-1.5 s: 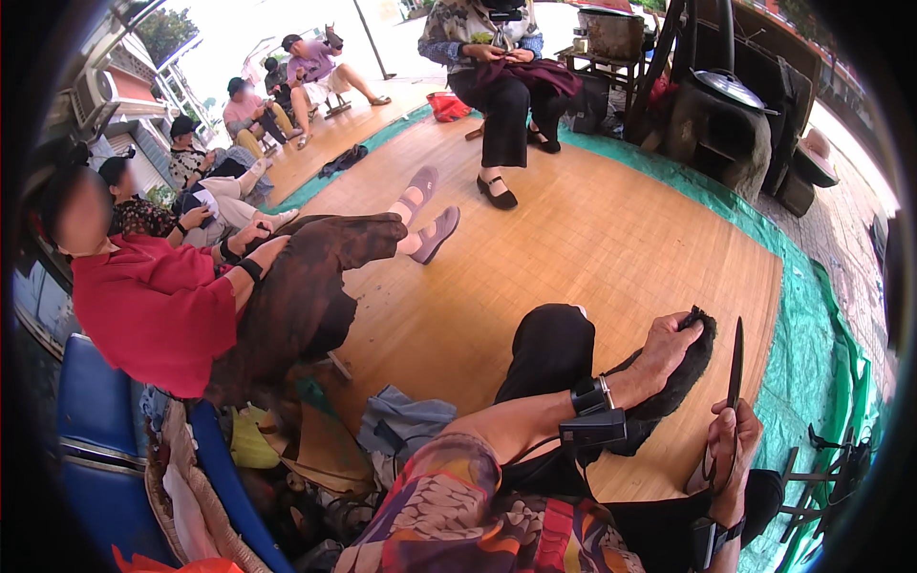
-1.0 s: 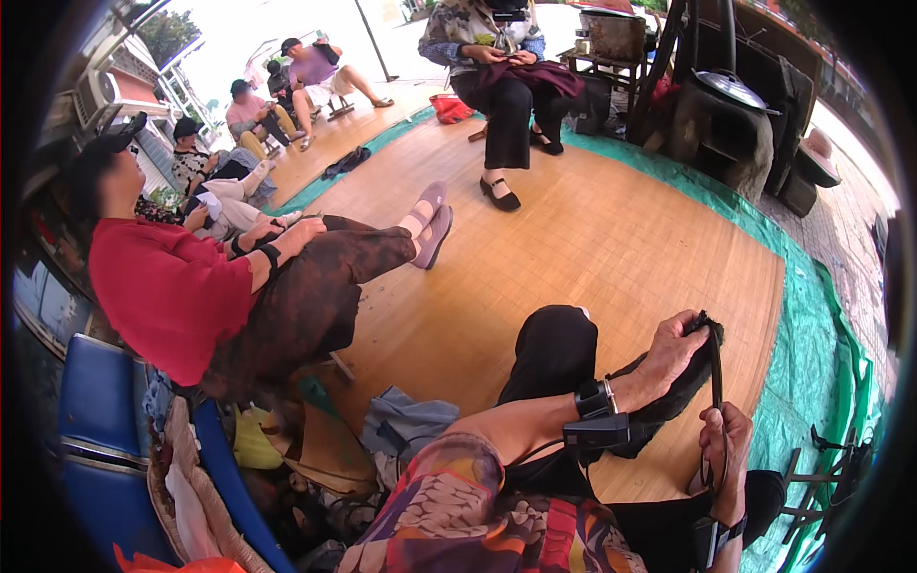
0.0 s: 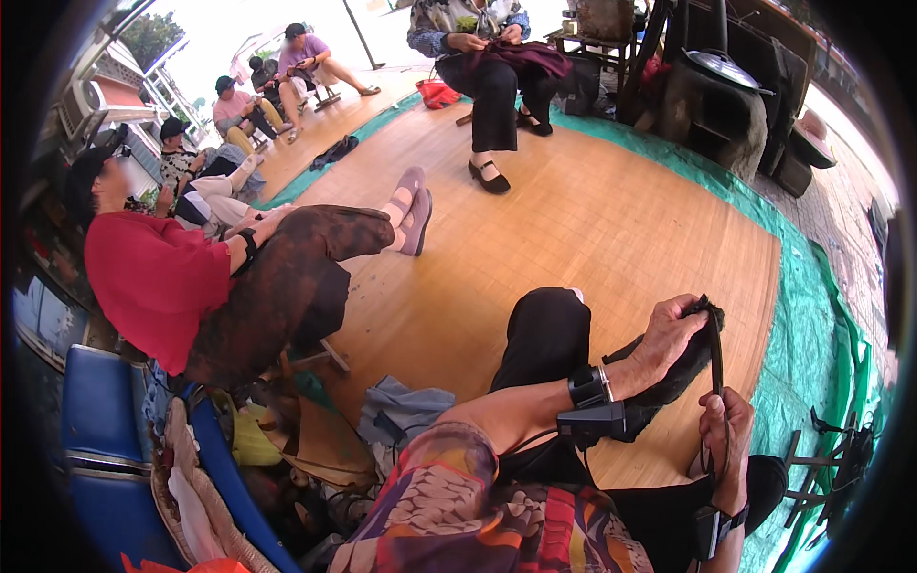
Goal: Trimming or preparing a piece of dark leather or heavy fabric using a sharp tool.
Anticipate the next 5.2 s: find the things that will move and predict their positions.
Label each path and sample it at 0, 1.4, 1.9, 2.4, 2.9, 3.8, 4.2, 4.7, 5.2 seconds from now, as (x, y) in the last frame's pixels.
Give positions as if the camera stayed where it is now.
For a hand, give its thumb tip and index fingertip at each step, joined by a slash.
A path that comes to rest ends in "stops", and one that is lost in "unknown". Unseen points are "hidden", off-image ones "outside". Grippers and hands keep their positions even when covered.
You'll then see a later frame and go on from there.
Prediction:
large black scissors: (718, 390) (717, 390) (719, 390) (721, 388) (716, 387) (730, 389) (714, 391) (739, 387) (717, 390)
right hand: (715, 394)/(706, 412) (709, 394)/(704, 415) (718, 395)/(706, 417) (722, 394)/(703, 411) (713, 398)/(703, 416) (729, 394)/(710, 410) (712, 396)/(700, 417) (738, 395)/(719, 409) (712, 391)/(706, 417)

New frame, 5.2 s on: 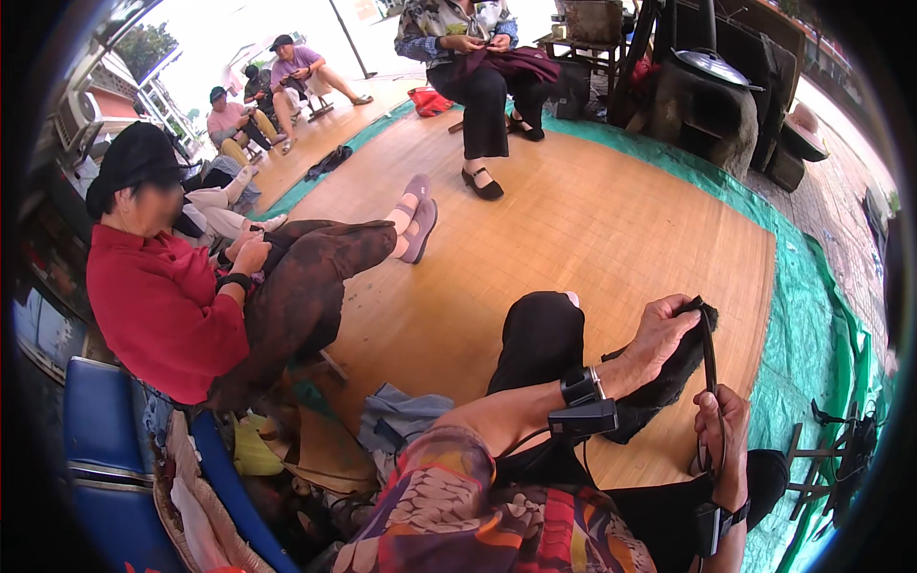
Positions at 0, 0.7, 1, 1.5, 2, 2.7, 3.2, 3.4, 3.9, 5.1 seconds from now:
black fabric piece: (671, 375) (672, 377) (671, 369) (674, 372) (647, 358) (680, 382) (671, 383) (669, 381) (668, 387) (668, 399)
large black scissors: (712, 387) (716, 387) (715, 383) (716, 391) (725, 410) (721, 401) (715, 390) (708, 388) stops
left hand: (700, 313)/(705, 312) (703, 311)/(707, 315) (700, 310)/(703, 312) (702, 321)/(707, 323) (716, 346)/(720, 348) (709, 330)/(712, 332) (701, 316)/(705, 316) (692, 315)/(697, 314) (685, 315)/(695, 310) (683, 316)/(693, 313)
right hand: (707, 388)/(702, 415) (709, 390)/(706, 408) (708, 388)/(705, 404) (711, 402)/(706, 414) (720, 423)/(713, 432) (710, 408)/(713, 424) (702, 395)/(708, 409) (696, 396)/(705, 406) (690, 394)/(698, 397) (689, 394)/(695, 399)

